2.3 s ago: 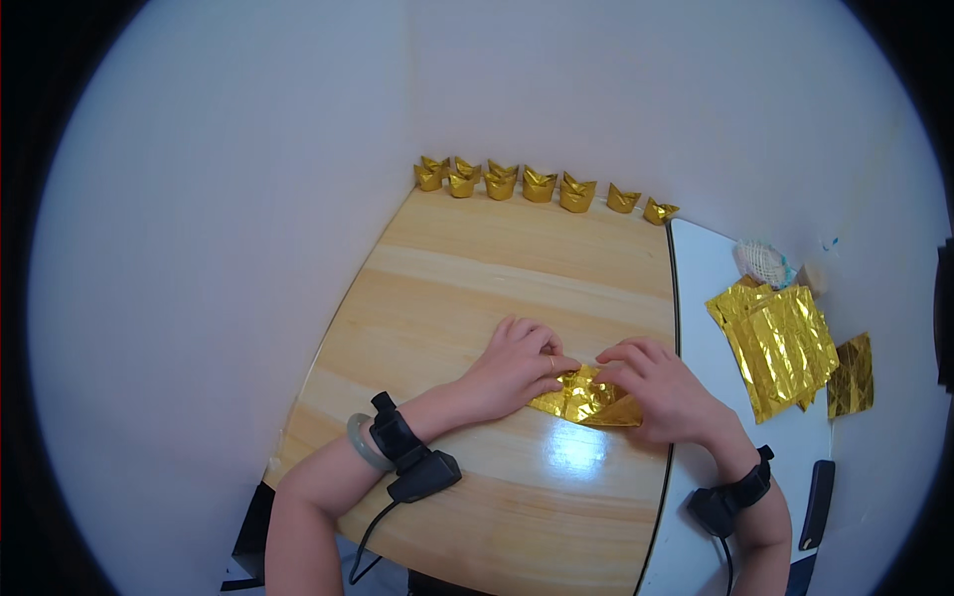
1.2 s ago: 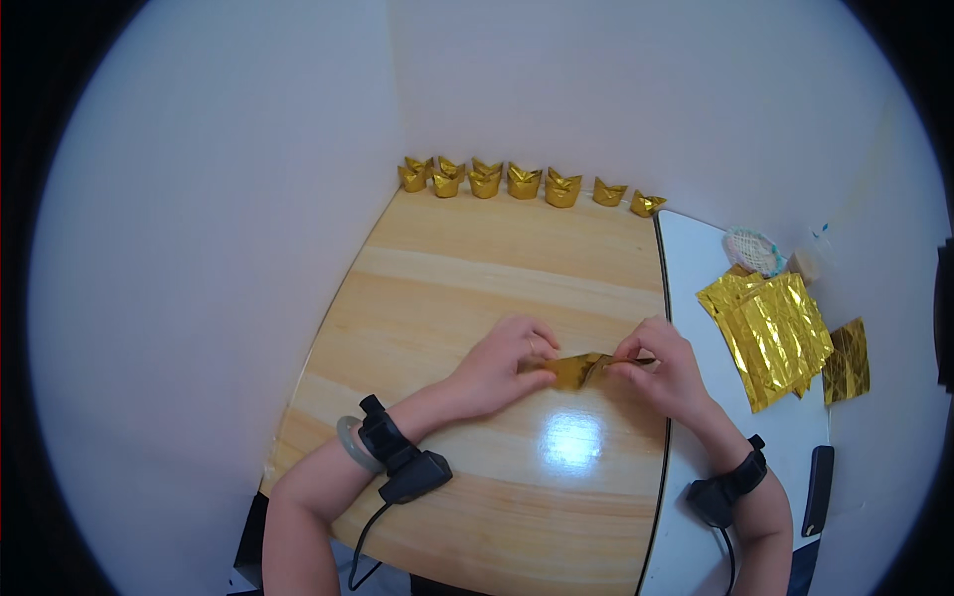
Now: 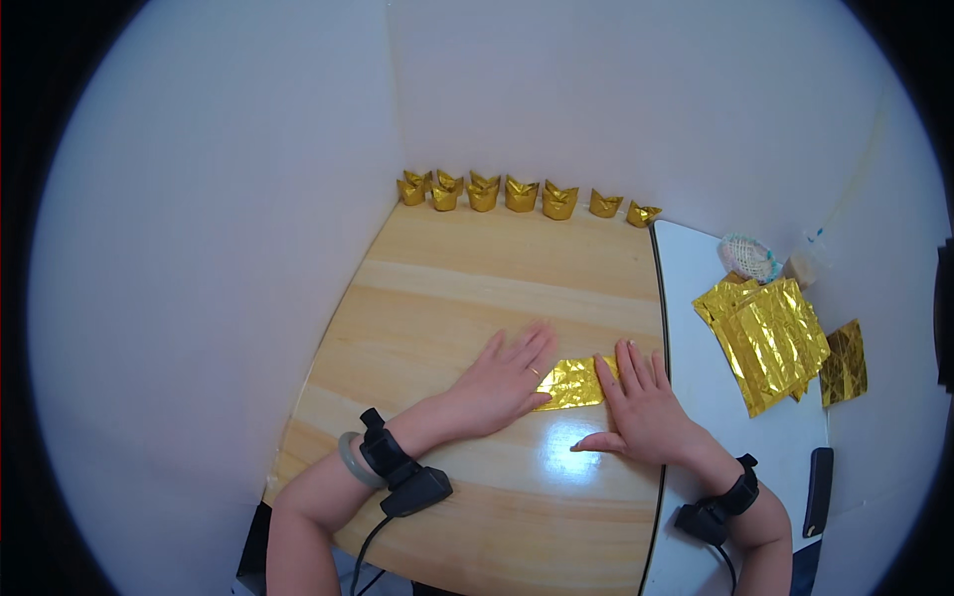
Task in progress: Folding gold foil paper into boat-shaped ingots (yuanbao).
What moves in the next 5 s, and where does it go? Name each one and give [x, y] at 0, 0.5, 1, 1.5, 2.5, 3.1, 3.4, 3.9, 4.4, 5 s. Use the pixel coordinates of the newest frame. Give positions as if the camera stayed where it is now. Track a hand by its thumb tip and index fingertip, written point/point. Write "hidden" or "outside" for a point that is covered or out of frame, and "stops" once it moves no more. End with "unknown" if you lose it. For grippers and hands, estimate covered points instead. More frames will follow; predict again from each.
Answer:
folded gold foil paper: [578, 383] [580, 379] [572, 377] [575, 378] [565, 391] [587, 393] [565, 400] [560, 396] [551, 387] [565, 388]
left hand: [546, 395]/[556, 340] [554, 457]/[565, 376] [537, 462]/[508, 385] [558, 410]/[563, 376] [546, 381]/[551, 366] [555, 403]/[584, 383] [541, 390]/[570, 382] [545, 388]/[561, 379] [550, 394]/[552, 367] [559, 414]/[556, 373]
right hand: [577, 444]/[603, 357] [573, 439]/[608, 353] [572, 435]/[614, 351] [579, 413]/[590, 371] [589, 389]/[586, 365] [598, 382]/[613, 361] [598, 385]/[588, 376] [585, 411]/[571, 388] [566, 433]/[563, 388] [586, 400]/[597, 371]

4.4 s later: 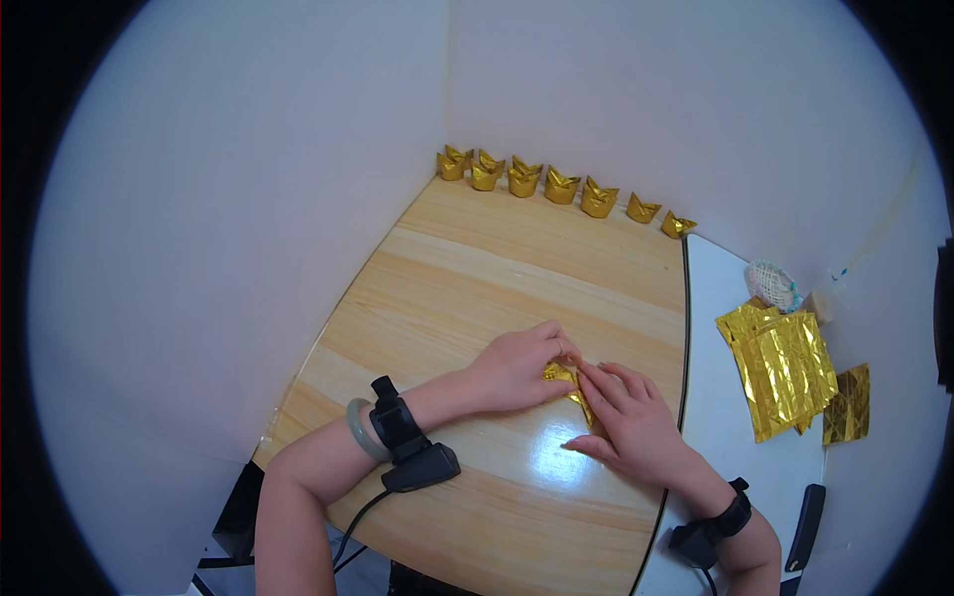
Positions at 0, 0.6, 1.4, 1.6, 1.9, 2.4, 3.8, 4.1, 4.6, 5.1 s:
folded gold foil paper: [569, 383] [583, 386] [580, 388] [584, 389] [585, 396] [606, 384] [577, 395] [576, 396] [575, 397] [584, 393]
left hand: [568, 390]/[573, 363] [573, 411]/[577, 370] [580, 399]/[583, 379] [575, 398]/[575, 388] [586, 395]/[589, 375] [583, 371]/[599, 363] [569, 381]/[568, 376] [568, 384]/[570, 379] [568, 382]/[574, 375] [564, 399]/[577, 379]
right hand: [578, 432]/[582, 386] [602, 401]/[617, 374] [597, 406]/[608, 386] [601, 399]/[618, 375] [591, 406]/[611, 380] [624, 394]/[620, 379] [591, 407]/[597, 389] [591, 409]/[595, 388] [591, 411]/[594, 389] [582, 510]/[606, 413]

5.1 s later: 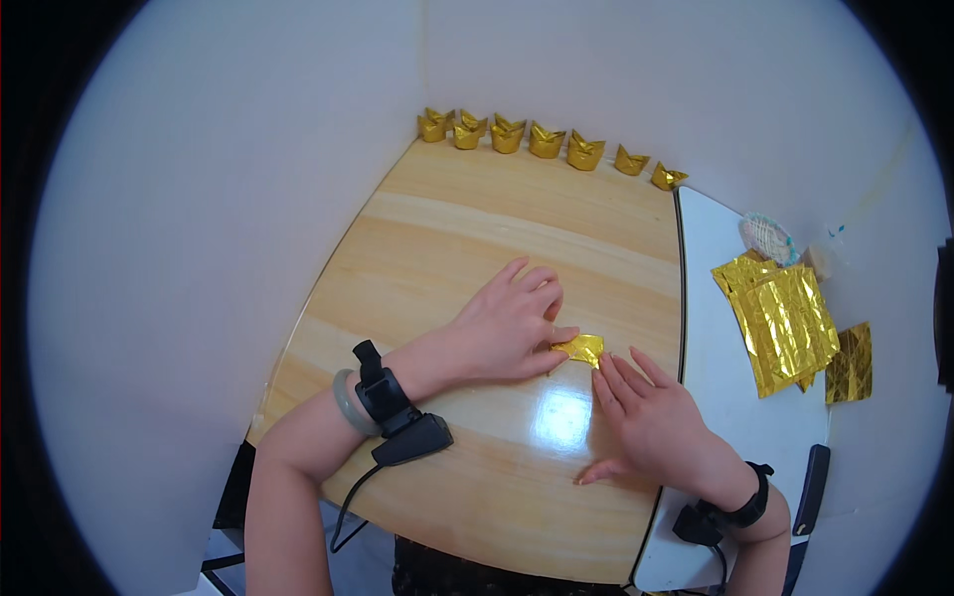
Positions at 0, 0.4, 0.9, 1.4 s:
left hand: [558, 356]/[570, 334] [555, 377]/[568, 336] [559, 359]/[571, 329] [555, 358]/[565, 331]
right hand: [583, 472]/[603, 369] [611, 452]/[622, 402] [596, 361]/[597, 339] [582, 372]/[587, 353]

